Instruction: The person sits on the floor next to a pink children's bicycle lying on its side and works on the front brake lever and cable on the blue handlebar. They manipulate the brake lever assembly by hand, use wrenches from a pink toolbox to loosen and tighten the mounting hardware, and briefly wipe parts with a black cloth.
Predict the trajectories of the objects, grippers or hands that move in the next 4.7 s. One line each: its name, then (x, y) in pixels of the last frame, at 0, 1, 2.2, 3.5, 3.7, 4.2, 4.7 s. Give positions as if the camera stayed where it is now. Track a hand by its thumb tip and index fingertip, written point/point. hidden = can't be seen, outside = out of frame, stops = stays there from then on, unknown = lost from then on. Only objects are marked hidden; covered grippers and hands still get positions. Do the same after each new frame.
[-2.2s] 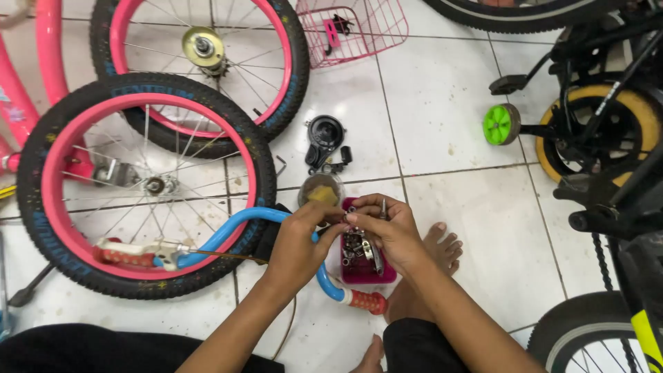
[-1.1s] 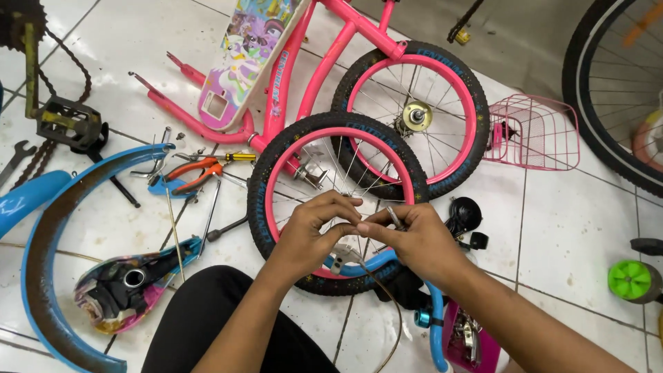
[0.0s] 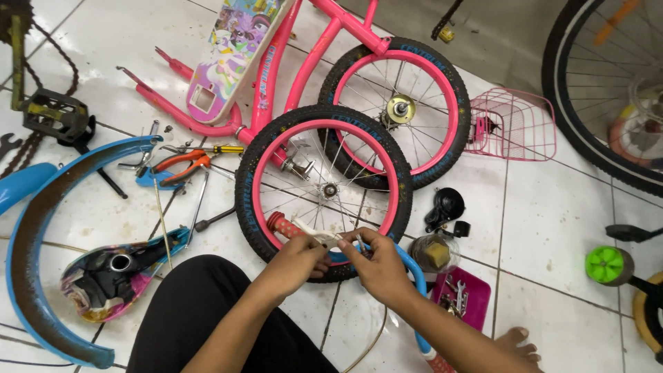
blue handlebar with red grips and white brake levers: (412, 266) (409, 299) (356, 304) (371, 301) stops
small red-handled metal tool: (362, 245) (349, 270) (336, 247) stops
left hand: (324, 251)/(327, 256) (320, 258)/(327, 238) (310, 258)/(318, 235) (312, 251)/(318, 231) stops
right hand: (345, 243)/(343, 247) (335, 271)/(333, 271) (328, 251)/(321, 241) stops

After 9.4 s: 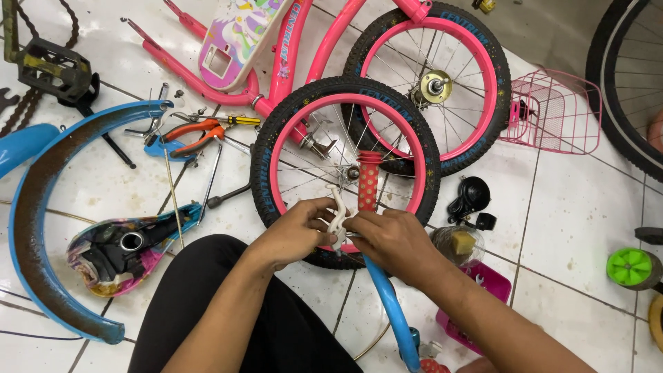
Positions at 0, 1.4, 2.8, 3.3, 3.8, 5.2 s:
blue handlebar with red grips and white brake levers: (387, 294) (363, 304) (393, 301) (433, 283) (436, 278) (443, 299)
small red-handled metal tool: (352, 234) (399, 219) (399, 215) (393, 207) (379, 204) (407, 236)
left hand: (332, 240)/(342, 213) (347, 237)/(350, 222) (341, 232)/(362, 215) (354, 241)/(372, 222) (327, 228)/(329, 216) (358, 225)/(354, 214)
right hand: (355, 236)/(350, 228) (367, 224)/(377, 212) (377, 212)/(378, 210) (376, 203)/(371, 209) (361, 208)/(357, 219) (387, 251)/(381, 228)

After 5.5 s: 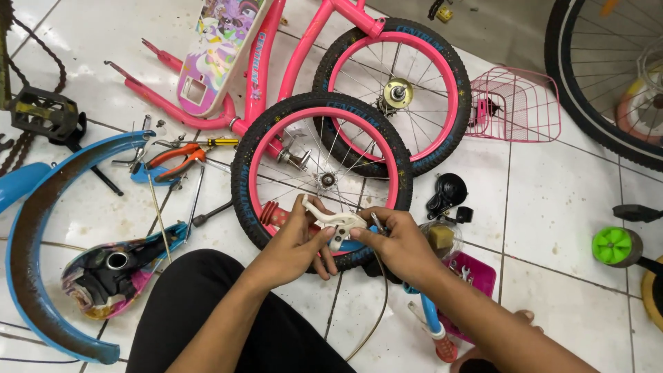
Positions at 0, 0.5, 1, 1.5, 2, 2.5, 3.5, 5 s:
blue handlebar with red grips and white brake levers: (414, 284) (412, 290) (404, 276) (394, 239) (401, 249) (408, 251) (413, 262) (422, 293)
small red-handled metal tool: (378, 223) (377, 226) (381, 249) (366, 248) (353, 238) hidden hidden hidden
left hand: (327, 228)/(325, 212) (331, 232)/(325, 211) (333, 226)/(323, 205) (337, 222)/(326, 202) (339, 220)/(328, 202) (338, 222)/(328, 203) (339, 227)/(331, 217) (338, 237)/(345, 231)
right hand: (357, 233)/(351, 223) (355, 231)/(353, 222) (374, 258)/(370, 235) (353, 255)/(357, 239) (353, 245)/(363, 241) (356, 256)/(345, 226) (355, 250)/(347, 239) (343, 251)/(369, 250)

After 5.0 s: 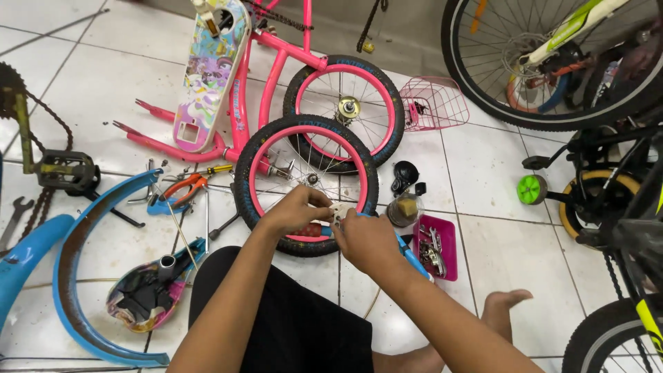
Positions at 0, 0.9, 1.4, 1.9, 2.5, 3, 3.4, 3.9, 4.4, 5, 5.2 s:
left hand: (328, 219)/(332, 215) (347, 218)/(343, 215) (334, 218)/(335, 217) stops
right hand: (334, 231)/(354, 227) (357, 240)/(355, 227) (338, 241)/(346, 214) (349, 241)/(349, 231) (347, 250)/(343, 225) (344, 237)/(351, 227) (349, 247)/(345, 234) (347, 244)/(350, 219) (344, 238)/(352, 230) (354, 246)/(351, 234) (349, 243)/(352, 232)

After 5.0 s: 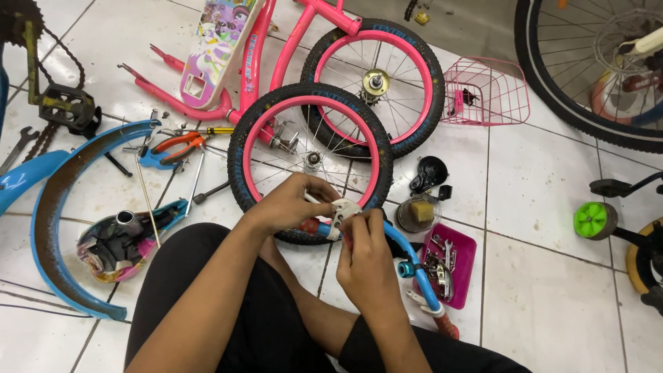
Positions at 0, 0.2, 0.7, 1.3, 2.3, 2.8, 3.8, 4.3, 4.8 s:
right hand: (345, 242)/(342, 229) (340, 238)/(345, 227) (335, 242)/(334, 232) (340, 235)/(344, 222) (339, 218)/(339, 247) (340, 225)/(351, 245) (338, 224)/(336, 243) (343, 231)/(349, 237) (345, 220)/(335, 241)

